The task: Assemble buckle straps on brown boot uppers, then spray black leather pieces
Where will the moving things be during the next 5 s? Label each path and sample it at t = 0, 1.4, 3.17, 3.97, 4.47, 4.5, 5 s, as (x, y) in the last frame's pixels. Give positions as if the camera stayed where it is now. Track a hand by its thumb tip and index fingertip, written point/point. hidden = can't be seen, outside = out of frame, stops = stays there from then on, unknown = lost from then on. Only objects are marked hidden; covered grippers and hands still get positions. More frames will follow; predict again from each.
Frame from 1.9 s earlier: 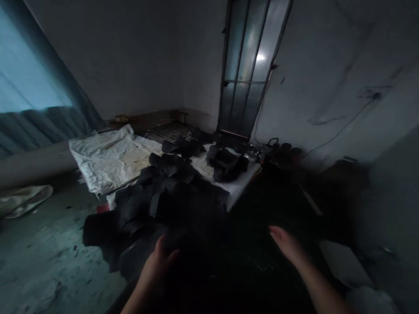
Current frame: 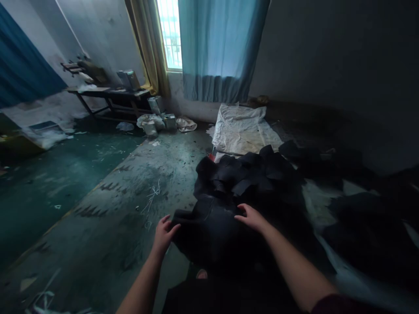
black leather piece: hidden hidden hidden (260, 213) (247, 192) (252, 192) (247, 216)
left hand: (181, 224)/(177, 225) (177, 231)/(174, 236) unknown
right hand: (237, 216)/(237, 210) (234, 167)/(235, 166) outside (279, 192)/(273, 192) (285, 190)/(269, 199) (285, 187)/(267, 197) (254, 196)/(252, 193)

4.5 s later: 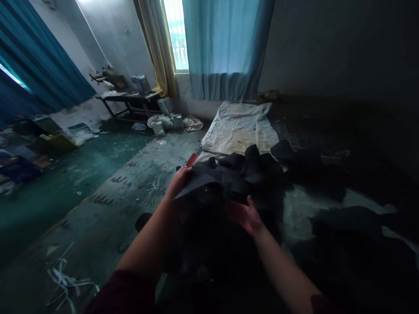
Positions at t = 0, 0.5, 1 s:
black leather piece: (208, 196) (203, 219) (204, 222)
left hand: (193, 169)/(191, 172) (189, 219)/(187, 212) (197, 207)/(196, 208)
right hand: (246, 194)/(230, 203) (217, 200)/(218, 197) (215, 207)/(217, 210)

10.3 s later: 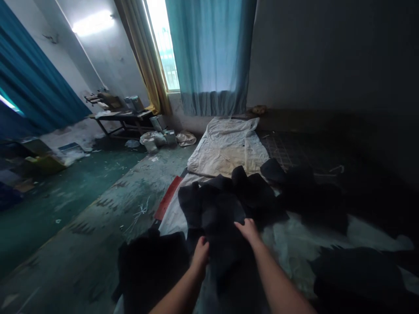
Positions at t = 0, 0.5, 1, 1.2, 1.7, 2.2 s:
black leather piece: (221, 229) (219, 231) (223, 224) (218, 230) (150, 247) (151, 301)
left hand: (212, 240)/(211, 236) (191, 205)/(189, 206) (187, 206)/(185, 208) (170, 216)/(169, 217) (121, 259)/(141, 260) (118, 296)/(119, 285)
right hand: (234, 218)/(235, 217) (235, 225)/(236, 225) (244, 216)/(247, 215) (239, 209)/(243, 207) (136, 220)/(142, 205) (179, 284)/(181, 278)

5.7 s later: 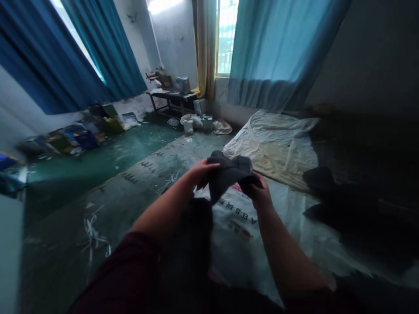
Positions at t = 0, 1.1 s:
black leather piece: (230, 173) (183, 246)
left hand: (221, 169)/(220, 166) (171, 248)/(172, 244)
right hand: (245, 179)/(248, 173) (192, 245)/(194, 244)

